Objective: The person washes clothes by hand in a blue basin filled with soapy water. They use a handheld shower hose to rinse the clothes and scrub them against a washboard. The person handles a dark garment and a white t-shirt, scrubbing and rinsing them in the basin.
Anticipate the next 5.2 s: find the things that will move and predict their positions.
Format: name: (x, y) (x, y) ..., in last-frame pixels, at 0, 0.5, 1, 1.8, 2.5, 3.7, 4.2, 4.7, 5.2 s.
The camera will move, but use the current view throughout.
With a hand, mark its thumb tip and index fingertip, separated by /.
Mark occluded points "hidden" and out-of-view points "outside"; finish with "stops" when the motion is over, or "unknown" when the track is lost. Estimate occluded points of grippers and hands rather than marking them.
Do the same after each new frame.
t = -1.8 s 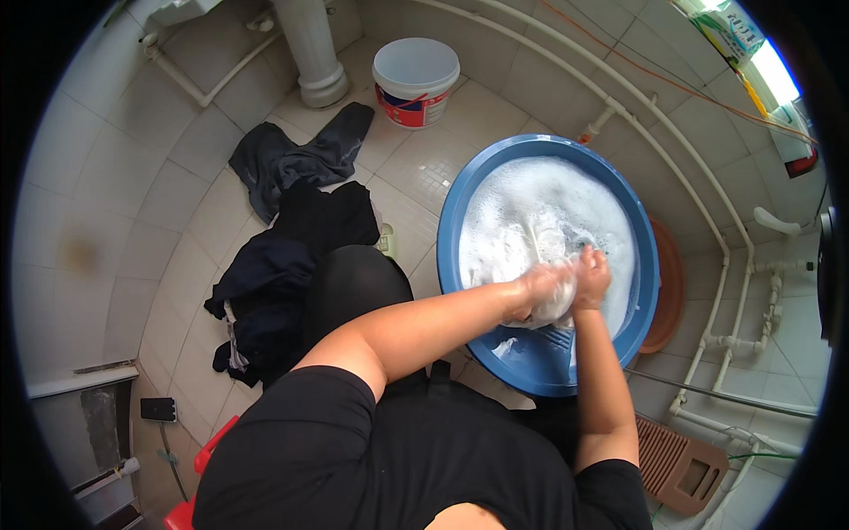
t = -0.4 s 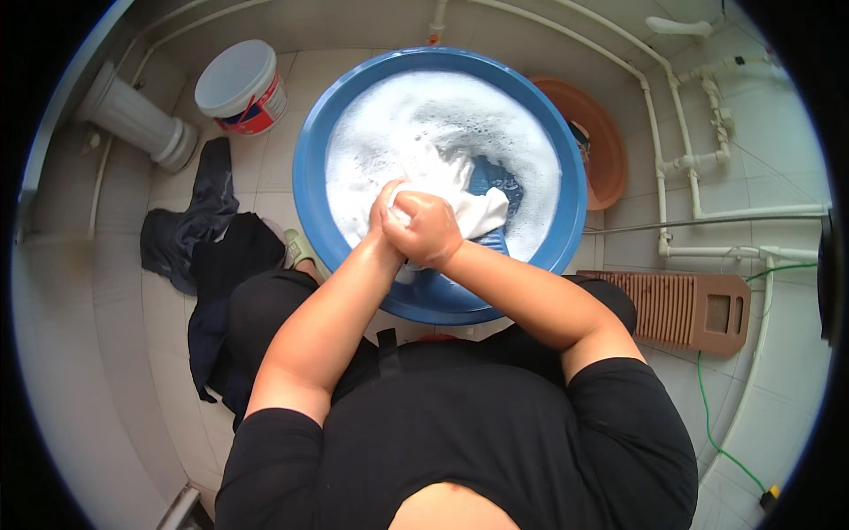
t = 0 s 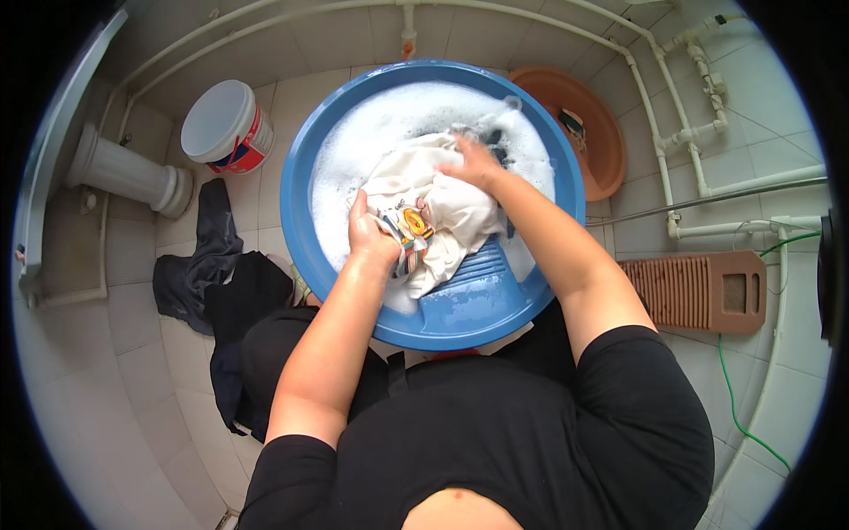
white t-shirt with colorful print: (424, 212) (430, 215) (428, 217) (433, 216) (437, 212) (430, 196) (428, 233) (409, 201) (400, 200)
left hand: (358, 186)/(399, 180) (365, 174)/(405, 171) (380, 206)/(408, 195) (369, 181)/(397, 168) (375, 173)/(395, 169) (413, 202)/(392, 140) (424, 218)/(410, 205) (431, 200)/(426, 195) (429, 215)/(426, 204)
right hand: (443, 153)/(458, 135) (399, 240)/(393, 209) (379, 241)/(388, 225) (391, 254)/(388, 229) (467, 144)/(480, 148) (449, 146)/(441, 149) (461, 201)/(472, 185) (440, 200)/(449, 194) (437, 219)/(437, 209)

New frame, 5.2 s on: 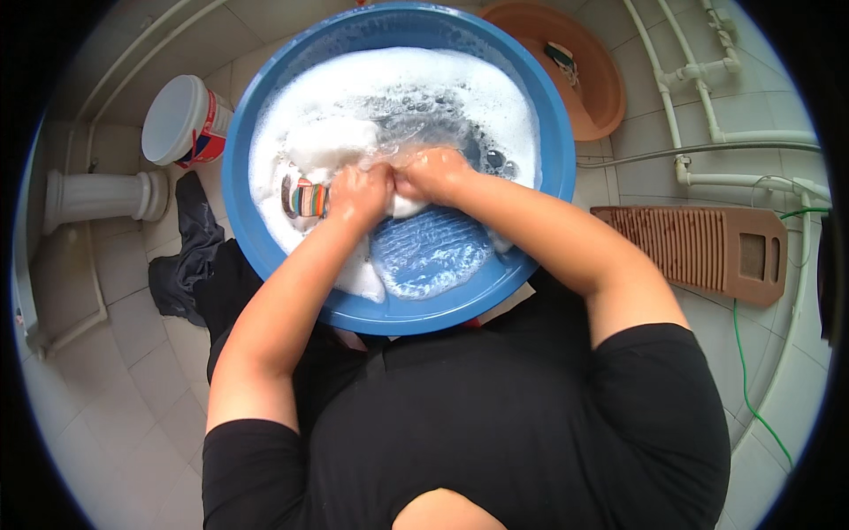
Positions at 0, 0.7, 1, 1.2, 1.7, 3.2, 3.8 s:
white t-shirt with colorful print: (352, 170) (336, 158) (355, 176) (358, 172) (392, 199) (416, 193) (392, 193)
left hand: (388, 180)/(383, 167) (369, 161)/(361, 152) (343, 159)/(317, 151) (364, 178)/(345, 160) (349, 197)/(347, 164) (385, 187)/(361, 150) (330, 161)/(361, 157)
right hand: (395, 184)/(395, 172) (389, 175)/(388, 154) (393, 180)/(388, 148) (388, 189)/(376, 133) (427, 157)/(420, 154) (422, 102)/(428, 123) (367, 247)/(350, 206)

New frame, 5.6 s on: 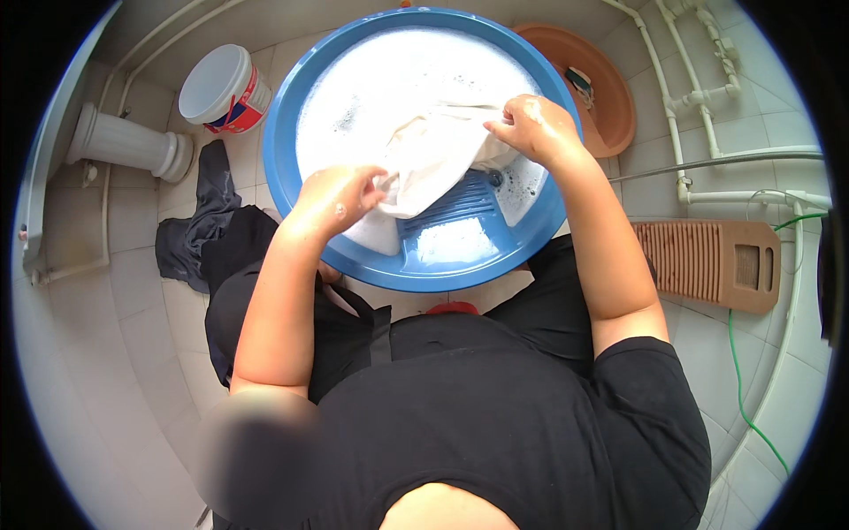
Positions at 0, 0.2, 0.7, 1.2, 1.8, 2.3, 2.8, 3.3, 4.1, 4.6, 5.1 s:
white t-shirt with colorful print: (431, 156) (427, 158) (413, 156) (411, 144) (415, 143) (415, 150) (420, 149) (419, 148) (432, 132) (429, 142) (404, 133)
left hand: (378, 201)/(381, 179) (363, 194)/(369, 168) (352, 197)/(346, 169) (375, 135)/(354, 119) (349, 103)/(385, 98) (379, 129)/(403, 134) (355, 123)/(388, 113) (364, 123)/(398, 126) (387, 120)/(376, 113) (381, 179)/(371, 152) (345, 120)/(356, 122)
right hand: (491, 129)/(512, 123) (498, 116)/(508, 97) (472, 126)/(469, 119) (459, 118)/(475, 97) (377, 174)/(395, 162) (354, 182)/(368, 181) (449, 117)/(465, 113) (348, 189)/(361, 182) (503, 88)/(517, 84) (459, 101)/(454, 96) (447, 91)/(457, 92)

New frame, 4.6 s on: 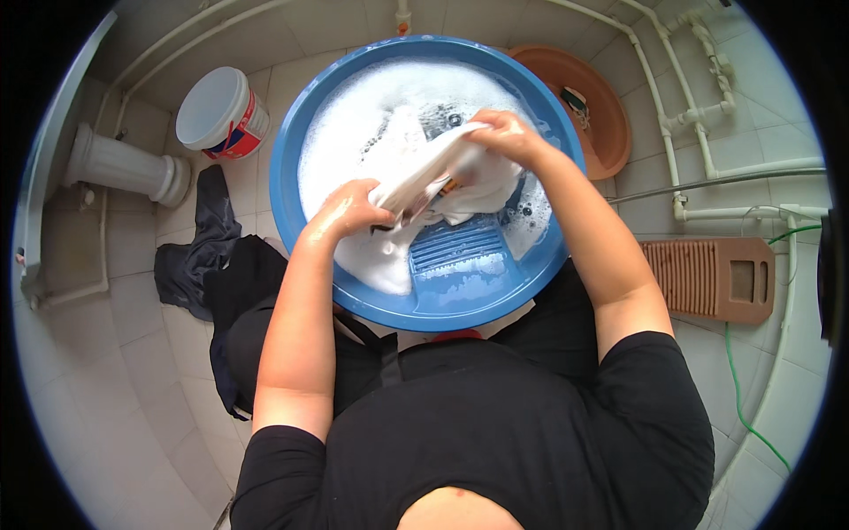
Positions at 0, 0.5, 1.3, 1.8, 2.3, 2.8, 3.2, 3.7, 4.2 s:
white t-shirt with colorful print: (438, 179) (412, 168) (445, 181) (424, 181) (423, 180) (444, 177) (442, 174) (420, 175) (417, 174)
left hand: (391, 216)/(379, 188) (355, 157)/(364, 157) (382, 159)/(417, 162) (365, 156)/(397, 151) (366, 150)/(388, 140) (393, 166)/(410, 166) (389, 168)/(407, 167) (358, 140)/(375, 142) (376, 150)/(395, 133)
right hand: (468, 138)/(462, 131) (454, 123)/(462, 123) (382, 187)/(393, 187) (431, 112)/(433, 126) (422, 159)/(425, 144) (395, 176)/(405, 180) (391, 185)/(400, 190) (465, 113)/(457, 115) (428, 143)/(439, 147)

